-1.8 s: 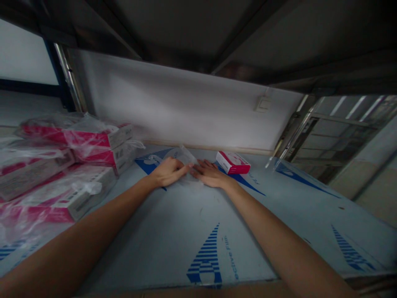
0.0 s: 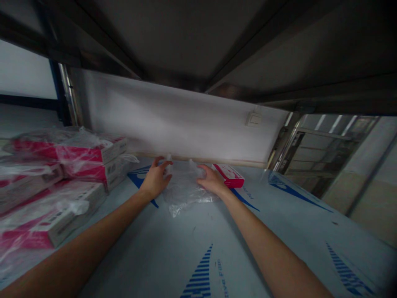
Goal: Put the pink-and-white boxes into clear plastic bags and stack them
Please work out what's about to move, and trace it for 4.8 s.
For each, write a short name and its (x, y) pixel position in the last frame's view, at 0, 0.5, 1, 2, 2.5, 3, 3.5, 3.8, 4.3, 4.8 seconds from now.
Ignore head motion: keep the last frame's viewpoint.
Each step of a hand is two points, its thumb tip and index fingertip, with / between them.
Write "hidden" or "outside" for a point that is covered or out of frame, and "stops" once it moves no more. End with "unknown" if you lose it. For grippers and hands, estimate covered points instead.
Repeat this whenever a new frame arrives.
clear plastic bag: (185, 184) (189, 174) (189, 167) (181, 178) (177, 182) (181, 181) (177, 181) (178, 177) (176, 172) (178, 175)
left hand: (170, 175)/(174, 165) (186, 192)/(193, 178) (173, 162)/(173, 158) (166, 171)/(169, 161) (174, 179)/(170, 169) (177, 184)/(175, 172) (174, 179)/(172, 171) (176, 187)/(171, 177) (173, 179)/(171, 178) (185, 190)/(178, 187)
right hand: (197, 180)/(197, 166) (201, 168)/(200, 164) (202, 178)/(197, 157) (200, 173)/(200, 161) (180, 173)/(184, 168) (189, 170)/(194, 166) (183, 175)/(183, 170) (190, 176)/(187, 171) (193, 176)/(190, 173) (197, 168)/(196, 166)

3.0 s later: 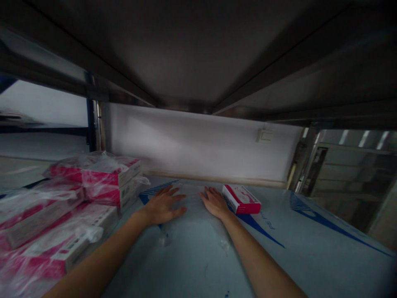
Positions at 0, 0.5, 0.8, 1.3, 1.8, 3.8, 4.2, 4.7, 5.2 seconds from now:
clear plastic bag: (191, 204) (187, 205) (188, 200) (186, 195) (187, 199) (180, 192) stops
clear plastic bag: (38, 206) (38, 206) (38, 206) (38, 206) (38, 206) outside outside (4, 189) (180, 204)
pink-and-white box: (40, 214) (40, 214) (40, 214) (40, 214) (40, 214) outside (5, 226) (28, 195) (184, 211)
left hand: (187, 209)/(186, 195) (185, 203)/(183, 193) (187, 212)/(181, 200) (184, 203)/(181, 201) (196, 217)/(188, 212) (170, 185)/(169, 183) (167, 191)/(167, 191) unknown
right hand: (200, 192)/(204, 187) (194, 199)/(193, 192) (201, 200)/(198, 193) (204, 199)/(201, 195) (208, 190)/(206, 187) (56, 200)/(49, 200) (26, 204)/(28, 200) (67, 164)/(67, 168) (191, 190)/(188, 193)

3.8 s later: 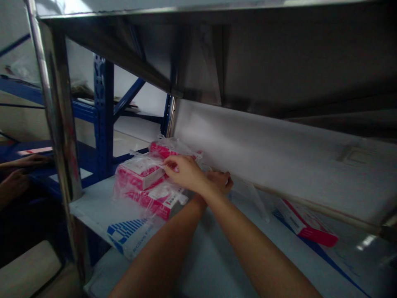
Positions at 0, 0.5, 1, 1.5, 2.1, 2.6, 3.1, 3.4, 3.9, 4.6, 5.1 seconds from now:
clear plastic bag: (140, 171) (137, 174) (156, 155) (246, 200) (259, 225) (260, 227) (264, 226) (268, 225) (269, 226) (272, 226) (267, 219)
pink-and-white box: (142, 173) (140, 176) (162, 161) (249, 207) (257, 230) (257, 233) (263, 235) (267, 234) (266, 236) (265, 235) (268, 231)
right hand: (167, 167)/(162, 167) (145, 165)/(145, 163) (178, 145)/(177, 148) (259, 192)/(256, 194) (269, 216)/(262, 210) (269, 222)/(264, 214) (275, 224)/(266, 210) (284, 223)/(272, 211) (280, 224)/(278, 219) (294, 217)/(293, 213) (308, 205)/(304, 204)

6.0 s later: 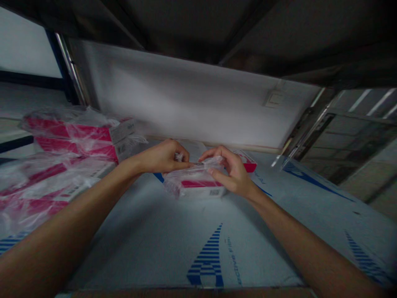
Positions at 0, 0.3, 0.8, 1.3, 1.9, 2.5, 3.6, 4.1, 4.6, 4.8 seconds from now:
clear plastic bag: (195, 175) (195, 176) (193, 178) (198, 178) (203, 181) (210, 178) (211, 182) stops
pink-and-white box: (200, 181) (200, 181) (197, 181) (202, 178) (208, 177) (224, 149) (246, 151) (245, 149) (240, 151) (240, 151)
left hand: (191, 166)/(184, 172) (180, 188)/(188, 170) (197, 185)/(199, 176) (192, 196)/(201, 164) (194, 194)/(213, 160) (198, 176)/(193, 130) (204, 178)/(206, 169) (203, 177)/(207, 165) stops
right hand: (209, 171)/(212, 166) (204, 166)/(199, 166) (206, 180)/(201, 181) (218, 192)/(205, 172) (214, 166)/(209, 159) (232, 144)/(228, 140) (259, 145)/(256, 146) (237, 149)/(247, 140) (233, 162)/(239, 144) (232, 162)/(240, 144)

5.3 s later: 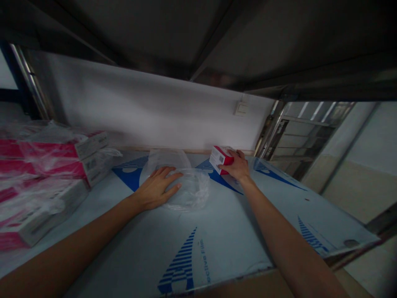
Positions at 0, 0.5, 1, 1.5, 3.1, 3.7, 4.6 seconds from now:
clear plastic bag: (187, 190) (187, 190) (183, 188) (187, 169) (194, 180) (169, 166) (163, 160)
left hand: (179, 186)/(184, 176) (179, 187)/(184, 176) (165, 165)/(173, 155) (175, 170)/(179, 158) (169, 171)/(167, 172) (154, 155)/(150, 144) (142, 154)/(144, 148)
right hand: (220, 166)/(228, 151) (222, 159)/(232, 145) (193, 171)/(192, 173) (193, 163)/(193, 160) unknown

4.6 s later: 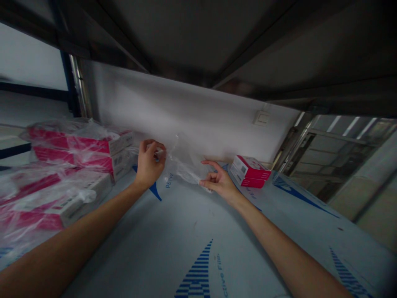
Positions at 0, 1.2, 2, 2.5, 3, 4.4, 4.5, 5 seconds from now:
clear plastic bag: (185, 163) (190, 164) (186, 184) (182, 199) (198, 185) (186, 161) (186, 161) (185, 165)
right hand: (200, 183)/(201, 163) (210, 166)/(218, 159) (219, 164)/(221, 164) (210, 170)/(217, 152) (216, 168)/(216, 160) (202, 169)/(200, 161) (202, 170)/(200, 162) (207, 150)/(204, 146)

